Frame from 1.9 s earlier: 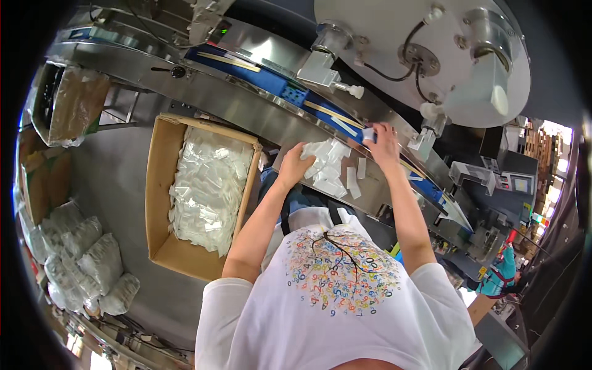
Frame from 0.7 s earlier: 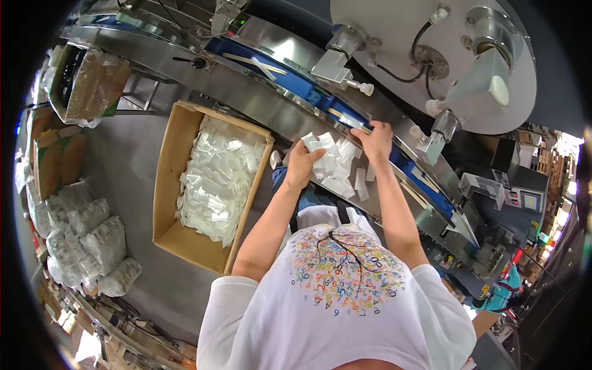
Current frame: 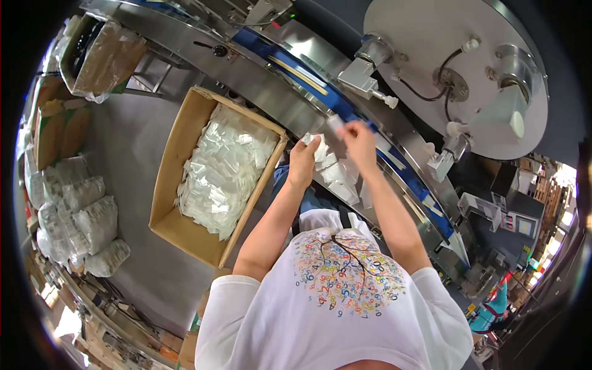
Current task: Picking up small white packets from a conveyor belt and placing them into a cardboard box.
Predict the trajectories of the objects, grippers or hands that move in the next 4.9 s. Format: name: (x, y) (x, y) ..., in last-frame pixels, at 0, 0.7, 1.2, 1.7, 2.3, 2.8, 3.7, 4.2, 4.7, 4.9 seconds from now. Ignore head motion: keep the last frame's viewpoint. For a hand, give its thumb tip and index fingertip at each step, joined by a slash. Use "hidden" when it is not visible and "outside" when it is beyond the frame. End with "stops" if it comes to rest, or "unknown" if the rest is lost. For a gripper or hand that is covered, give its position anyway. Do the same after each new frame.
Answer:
bunch of white packets: (315, 145) (290, 137) hidden hidden hidden hidden hidden hidden hidden hidden
bunch of white packets: hidden hidden hidden (223, 156) (235, 143) (278, 130) (348, 160) (339, 150) (323, 146) (318, 144)
left hand: (315, 139)/(320, 136) (284, 133)/(280, 127) (240, 154)/(223, 141) (229, 159)/(226, 153) (228, 145)/(227, 136) (283, 136)/(276, 123) (350, 165)/(351, 155) (336, 145)/(339, 143) (328, 144)/(327, 137) (320, 139)/(319, 129)
right hand: (337, 129)/(344, 128) (304, 115)/(308, 106) (257, 155)/(252, 153) (319, 83)/(320, 80) (310, 83)/(313, 68) (339, 140)/(343, 135) (411, 180)/(412, 177) (363, 160)/(366, 157) (351, 125)/(354, 126) (347, 117)/(354, 113)

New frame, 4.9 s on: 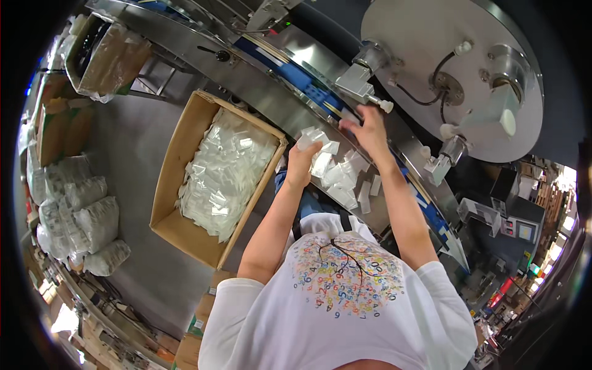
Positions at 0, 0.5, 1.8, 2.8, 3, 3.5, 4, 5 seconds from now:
bunch of white packets: (317, 149) (301, 136) (301, 141) (289, 147) (289, 144) (279, 157) hidden hidden
small white packet: hidden hidden hidden (292, 137) (309, 92) hidden hidden hidden
left hand: (319, 144)/(318, 135) (303, 129)/(302, 122) (300, 138)/(308, 131) (290, 137)/(295, 135) (287, 139)/(292, 134) (269, 139)/(280, 137) (239, 171)/(218, 172) (221, 174)/(220, 164)
right hand: (346, 122)/(353, 119) (328, 134)/(335, 135) (328, 117)/(331, 117) (304, 131)/(306, 125) (314, 100)/(318, 98) (304, 83)/(309, 82) (294, 80)/(300, 75) (230, 160)/(233, 145)

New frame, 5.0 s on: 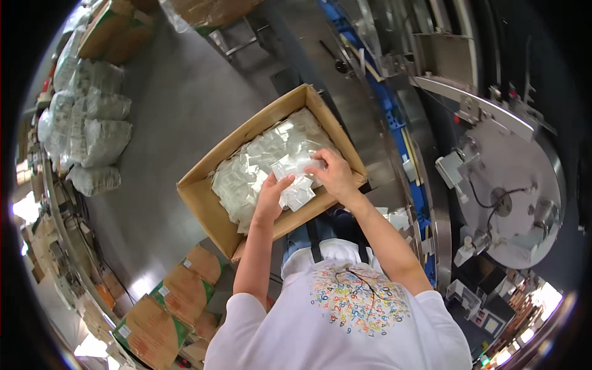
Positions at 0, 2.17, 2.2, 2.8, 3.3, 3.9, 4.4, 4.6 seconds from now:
bunch of white packets: (295, 179) (358, 173) (358, 173) (361, 173) (361, 171) (379, 192) (384, 204) (389, 205)
small white packet: hidden hidden hidden hidden (399, 186) (431, 222) (429, 215) (421, 187)
left hand: (292, 176)/(291, 164) (360, 168)/(361, 158) (360, 168)/(361, 157) (364, 175)/(361, 160) (365, 175)/(366, 163) (379, 193)/(383, 185) (387, 206)/(392, 198) (389, 208)/(396, 202)
right hand: (308, 168)/(317, 156) (393, 163)/(405, 160) (384, 172)/(394, 168) (395, 172)/(410, 164) (398, 196)/(405, 190) (429, 226)/(432, 225) (428, 221)/(430, 223) (420, 199)/(426, 199)

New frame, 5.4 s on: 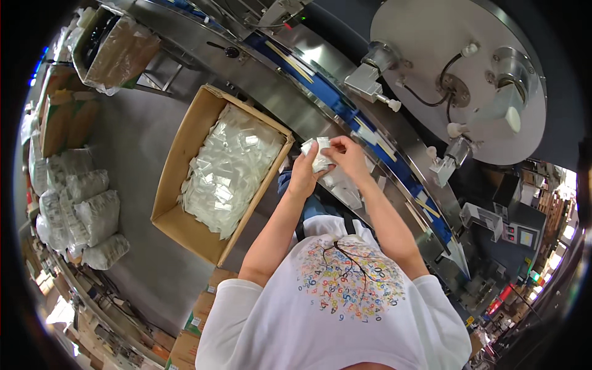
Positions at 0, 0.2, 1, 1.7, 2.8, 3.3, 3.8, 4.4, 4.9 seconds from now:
bunch of white packets: (317, 153) (322, 155) (318, 149) (300, 143) hidden hidden hidden hidden hidden
bunch of white packets: hidden hidden hidden hidden hidden hidden (233, 158) (265, 138) (275, 144)
left hand: (318, 147)/(325, 144) (321, 149)/(328, 145) (321, 145)/(323, 141) (304, 137)/(308, 133) (265, 131)/(240, 120) (267, 145)/(256, 138) (236, 154)/(238, 151) (268, 134)/(273, 132) (285, 144)/(285, 141)
right hand: (326, 149)/(332, 142) (339, 128)/(343, 127) (347, 129)/(351, 128) (337, 144)/(338, 141) (327, 95)/(331, 91) (331, 90)/(338, 83) (251, 151)/(255, 141) (287, 125)/(295, 119) (288, 122)/(290, 118)

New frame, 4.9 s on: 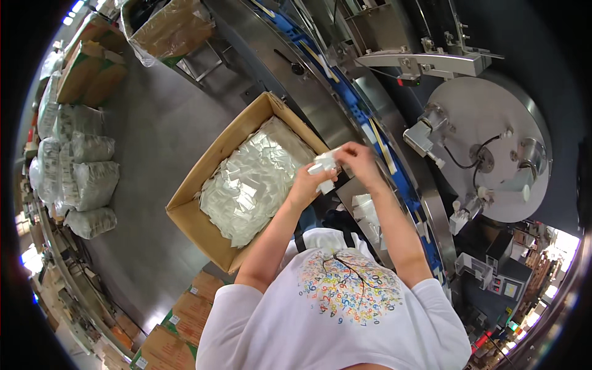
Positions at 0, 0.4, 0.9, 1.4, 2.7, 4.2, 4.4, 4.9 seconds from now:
bunch of white packets: (323, 169) (340, 173) (342, 176) (332, 171) hidden hidden hidden hidden
bunch of white packets: hidden hidden hidden hidden (268, 147) (370, 186) (365, 187) (361, 185)
left hand: (333, 172)/(332, 169) (345, 176)/(345, 171) (348, 174)/(349, 164) (336, 162)/(341, 158) (276, 143)/(272, 142) (375, 195)/(373, 183) (370, 192)/(367, 182) (368, 191)/(365, 183)
right hand: (338, 152)/(338, 149) (371, 140)/(373, 140) (375, 134)/(375, 134) (365, 138)/(366, 139) (368, 126)/(375, 118) (397, 185)/(407, 177) (371, 206)/(383, 193) (412, 195)/(413, 196)

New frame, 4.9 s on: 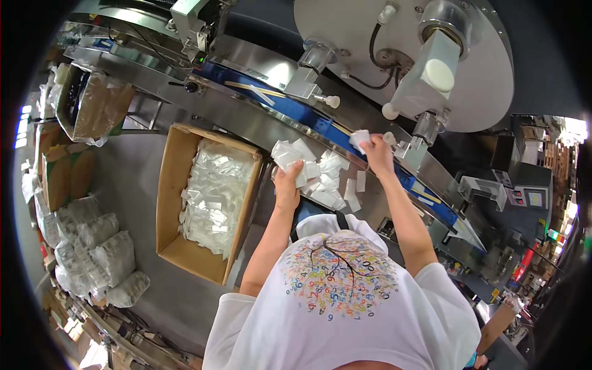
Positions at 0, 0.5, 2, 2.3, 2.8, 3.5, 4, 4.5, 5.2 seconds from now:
small white packet: (360, 140) (348, 128) hidden hidden hidden hidden hidden hidden hidden
left hand: (302, 162)/(300, 154) (304, 164)/(301, 155) (300, 163)/(299, 156) (302, 165)/(301, 158) (306, 166)/(304, 158) (316, 171)/(314, 165) (308, 164)/(306, 158) (306, 163)/(303, 153) (310, 167)/(307, 161)
right hand: (362, 143)/(365, 142) (346, 134)/(346, 123) (318, 117)/(325, 113) (311, 150)/(316, 149) (306, 151)/(308, 149) (367, 137)/(371, 135) (321, 156)/(325, 151) (311, 149)/(315, 149) (303, 114)/(306, 114)

